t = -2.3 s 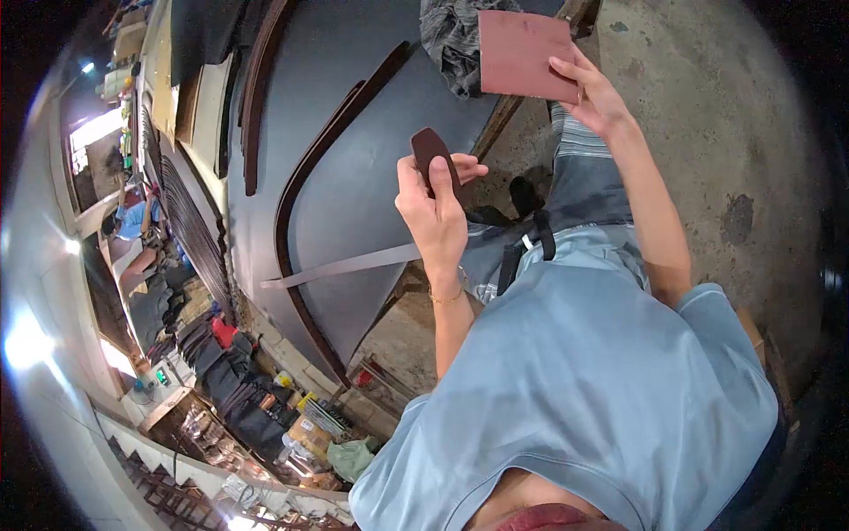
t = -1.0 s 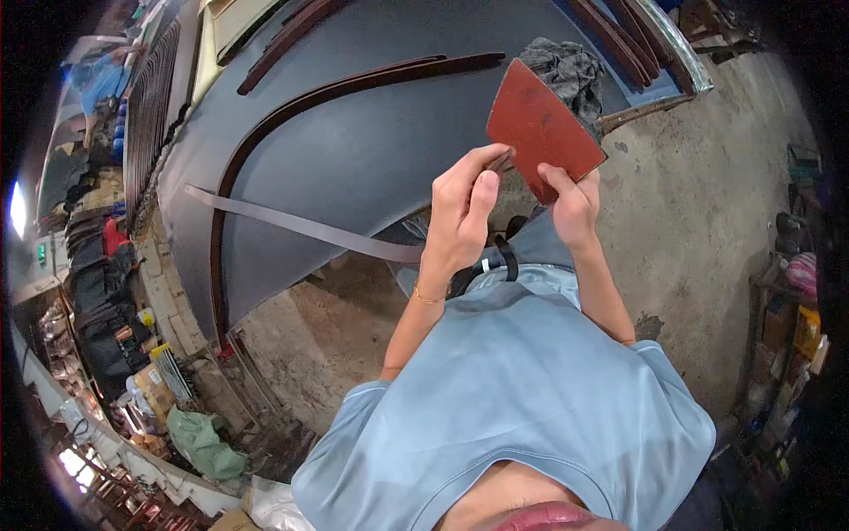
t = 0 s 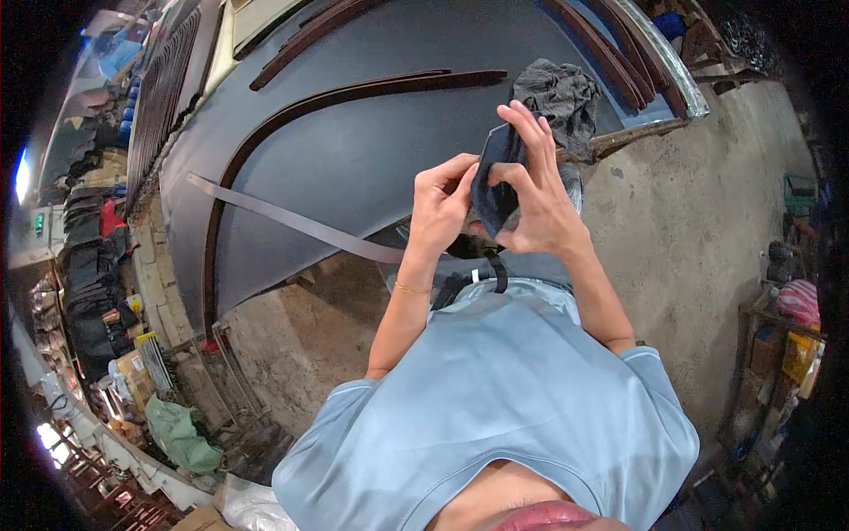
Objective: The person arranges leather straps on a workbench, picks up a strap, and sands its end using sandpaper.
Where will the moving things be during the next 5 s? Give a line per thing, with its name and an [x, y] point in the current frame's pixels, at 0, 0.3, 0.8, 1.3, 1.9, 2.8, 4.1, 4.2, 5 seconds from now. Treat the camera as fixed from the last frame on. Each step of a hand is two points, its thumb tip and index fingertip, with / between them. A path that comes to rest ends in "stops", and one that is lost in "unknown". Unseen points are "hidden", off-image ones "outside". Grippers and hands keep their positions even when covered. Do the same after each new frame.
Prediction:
long brown leather strap: [369, 250] [359, 255] [354, 261] [352, 255] [351, 256] [350, 257] [350, 271] stops
red sandpaper sheet with dark back: [496, 179] [483, 177] [548, 166] [491, 133] [477, 156] [513, 108] [482, 129] [470, 142] [466, 137]
left hand: [476, 164]/[489, 166] [467, 178]/[487, 163] [454, 158]/[460, 144] [462, 152]/[464, 123] [453, 158]/[455, 133] [448, 147]/[449, 119] [454, 155]/[450, 128] [456, 162]/[453, 132] [442, 165]/[436, 132]
right hand: [490, 215]/[492, 176] [483, 217]/[483, 170] [535, 176]/[530, 142] [492, 175]/[474, 118] [497, 187]/[459, 138] [510, 151]/[494, 100] [512, 154]/[474, 104] [502, 166]/[459, 123] [486, 169]/[446, 136]

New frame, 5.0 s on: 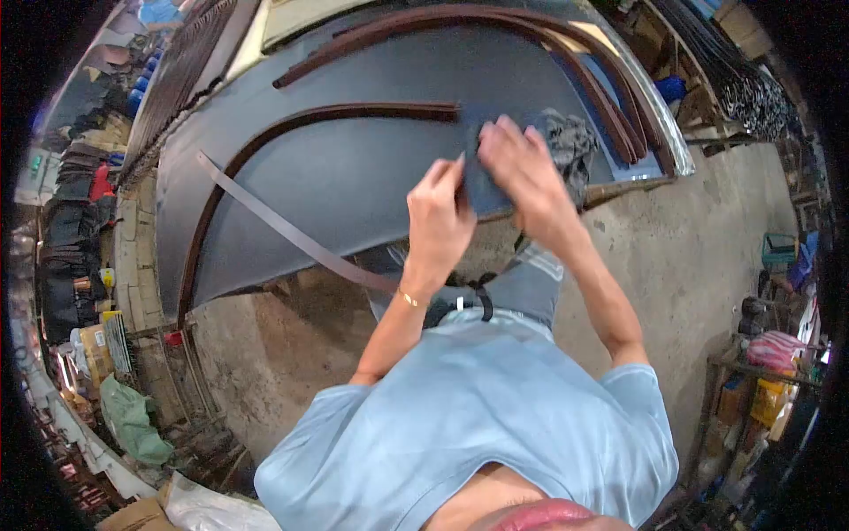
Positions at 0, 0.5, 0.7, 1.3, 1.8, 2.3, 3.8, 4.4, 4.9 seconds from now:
long brown leather strap: [358, 275] [355, 273] [347, 269] [354, 261] [352, 258] [352, 260] [354, 268] [360, 264] [368, 261]
red sandpaper sheet with dark back: [488, 165] [554, 142] [531, 160] [517, 189] [503, 194] [501, 195] [482, 161] [483, 183] [496, 187]
left hand: [460, 186]/[461, 157] [454, 174]/[459, 167] [449, 172]/[451, 151] [445, 170]/[434, 143] [442, 170]/[423, 153] [442, 172]/[425, 161] [456, 128]/[448, 149] [460, 133]/[458, 150] [471, 145]/[467, 158]
right hand: [499, 196]/[473, 160] [540, 147]/[529, 111] [530, 176]/[526, 162] [518, 206]/[515, 188] [505, 211]/[501, 193] [503, 214]/[500, 195] [470, 195]/[475, 146] [483, 198]/[476, 158] [507, 181]/[502, 166]

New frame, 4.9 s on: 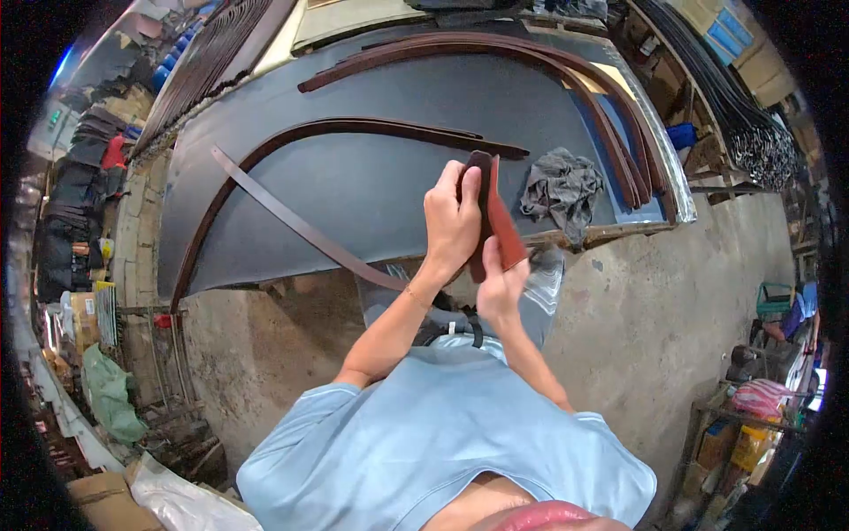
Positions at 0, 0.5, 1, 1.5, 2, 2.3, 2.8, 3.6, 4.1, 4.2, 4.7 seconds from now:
red sandpaper sheet with dark back: [501, 219] [561, 209] [520, 176] [516, 209] [528, 213] [515, 170] [499, 207] [545, 232] [542, 227] [539, 229] [534, 233]
left hand: [483, 177]/[478, 189] [460, 152]/[463, 178] [485, 178]/[483, 197] [488, 179]/[479, 191] [453, 157]/[457, 181] [491, 192]/[486, 207] [484, 171]/[476, 182] [431, 152]/[450, 153] [443, 168]/[458, 138] [435, 167]/[458, 149] [431, 176]/[458, 146]
right hand: [512, 215]/[509, 200] [550, 225]/[552, 206] [498, 213]/[510, 170] [507, 222]/[505, 188] [532, 226]/[526, 206] [509, 197]/[504, 175] [503, 214]/[500, 182] [559, 233]/[550, 220] [557, 227]/[549, 215] [553, 227]/[545, 217] [550, 230]/[542, 221]

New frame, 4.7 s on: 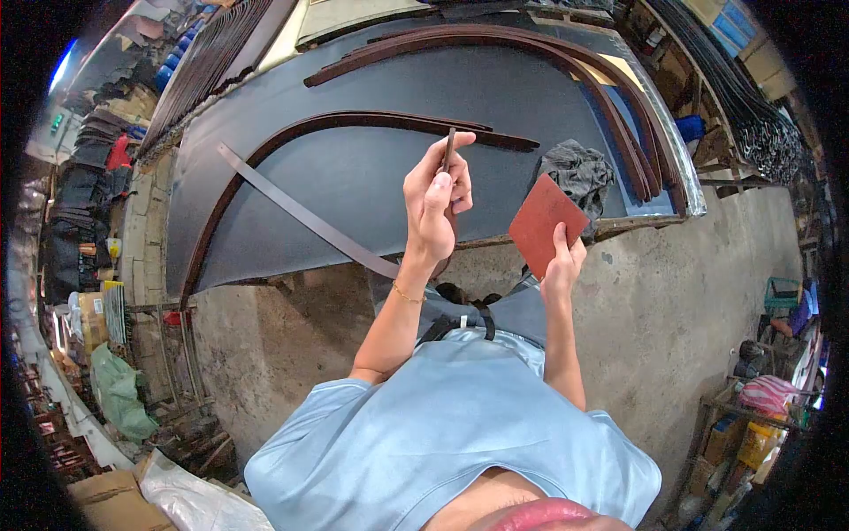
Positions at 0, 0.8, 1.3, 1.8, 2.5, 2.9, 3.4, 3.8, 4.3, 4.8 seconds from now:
long brown leather strap: [373, 262] [372, 263] [389, 269] [392, 266] [388, 262] [386, 260] [408, 244] [406, 236] [408, 242] [397, 243]
red sandpaper sheet with dark back: [547, 226] [547, 211] [531, 179] [502, 177] [500, 211] [492, 210] [494, 168] [494, 200] [507, 196] [562, 199]
left hand: [444, 168]/[471, 139] [476, 162]/[481, 145] [496, 167]/[494, 156] [480, 177]/[482, 167] [469, 167]/[469, 171] [476, 163]/[468, 174] [474, 169]/[487, 177] [479, 155]/[489, 175] [497, 169]/[504, 169] [477, 145]/[487, 167]
right hand: [562, 222]/[554, 214] [567, 211]/[558, 199] [528, 197]/[534, 156] [501, 207]/[505, 160] [498, 229]/[500, 190] [489, 232]/[498, 183] [496, 225]/[494, 162] [502, 226]/[502, 176] [516, 221]/[516, 181] [558, 225]/[559, 181]

